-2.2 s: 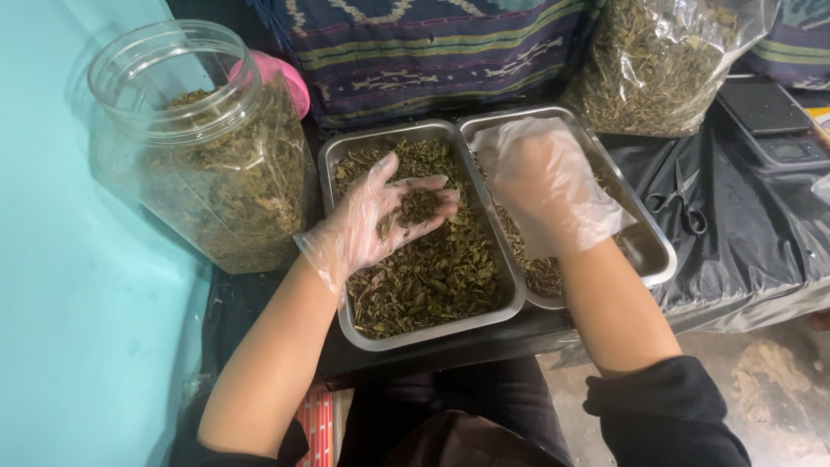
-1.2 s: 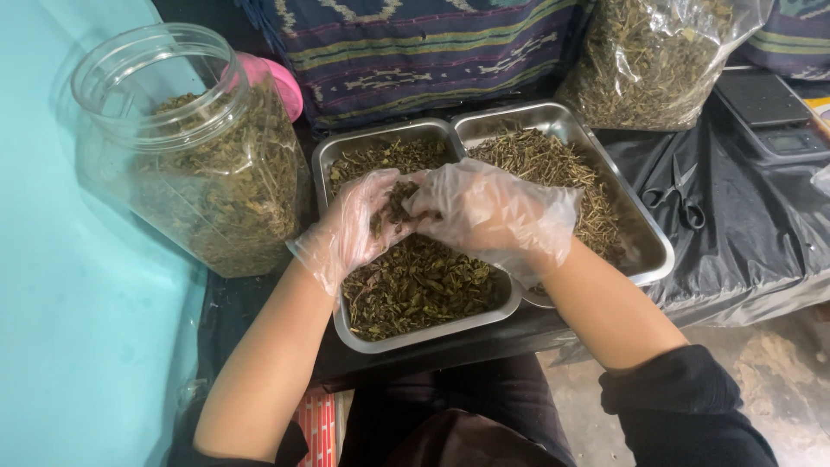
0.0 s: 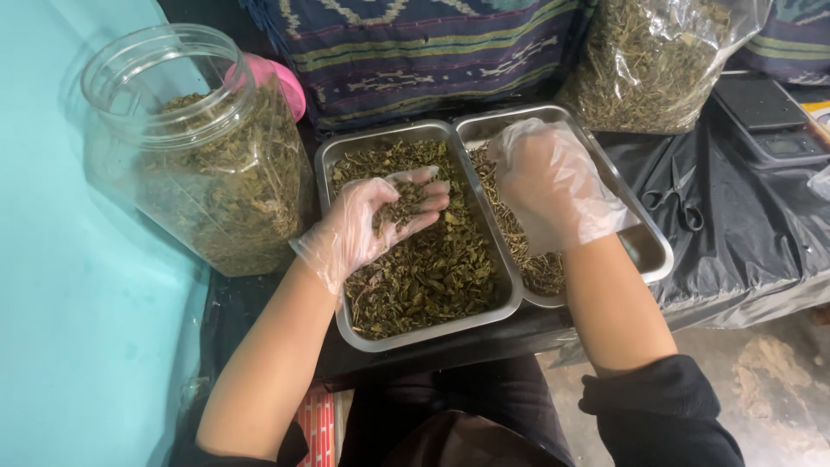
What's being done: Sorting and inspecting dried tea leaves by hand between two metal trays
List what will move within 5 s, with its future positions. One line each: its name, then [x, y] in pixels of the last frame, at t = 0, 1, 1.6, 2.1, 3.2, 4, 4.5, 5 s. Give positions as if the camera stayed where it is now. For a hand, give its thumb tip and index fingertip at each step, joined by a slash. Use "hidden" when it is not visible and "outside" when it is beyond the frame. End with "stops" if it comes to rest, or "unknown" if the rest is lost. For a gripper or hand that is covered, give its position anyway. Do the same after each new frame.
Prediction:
handful of dried tea leaves: [402, 205] [398, 210] [395, 208] [393, 214] [403, 218] [403, 229] [412, 220] [405, 222]
left hand: [402, 195]/[432, 172] [397, 182]/[405, 179] [409, 177]/[428, 176] [400, 179]/[435, 174] [396, 174]/[432, 187] [377, 165]/[416, 185] [386, 156]/[433, 191] [392, 171]/[428, 185]
right hand: [508, 163]/[513, 159] [456, 179]/[461, 176] [507, 158]/[506, 174] [506, 158]/[497, 145] [444, 189]/[434, 189] [405, 235]/[397, 217] [430, 185]/[415, 182] [404, 203]/[402, 207]

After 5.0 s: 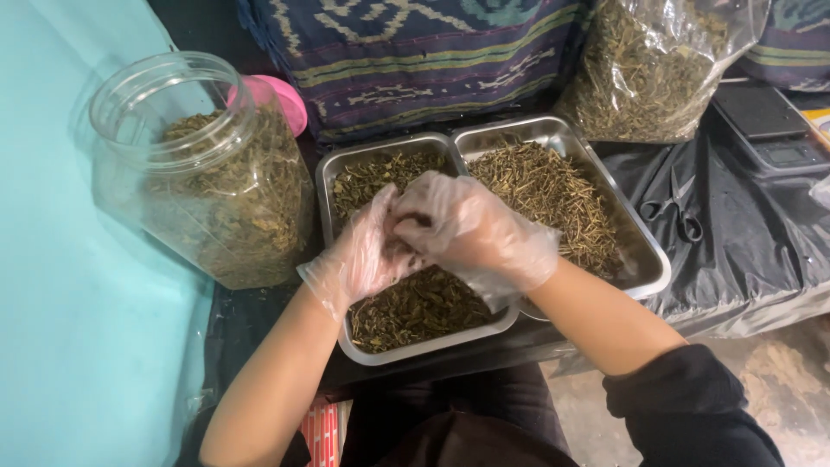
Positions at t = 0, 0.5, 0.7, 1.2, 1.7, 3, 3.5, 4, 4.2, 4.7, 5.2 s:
left hand: [389, 187]/[424, 200] [384, 187]/[417, 216] [391, 171]/[432, 198] [379, 188]/[420, 211] [387, 168]/[429, 195] [384, 173]/[434, 202] [395, 213]/[425, 188] [374, 175]/[430, 185] [378, 179]/[427, 181] [367, 137]/[357, 174] outside
right hand: [398, 221]/[397, 224] [424, 222]/[409, 220] [433, 208]/[416, 202] [411, 238]/[404, 240] [426, 206]/[409, 207] [444, 182]/[435, 198] [457, 188]/[446, 197] [475, 178]/[473, 176] [479, 179]/[483, 176] [416, 225]/[444, 243] [417, 231]/[436, 258]

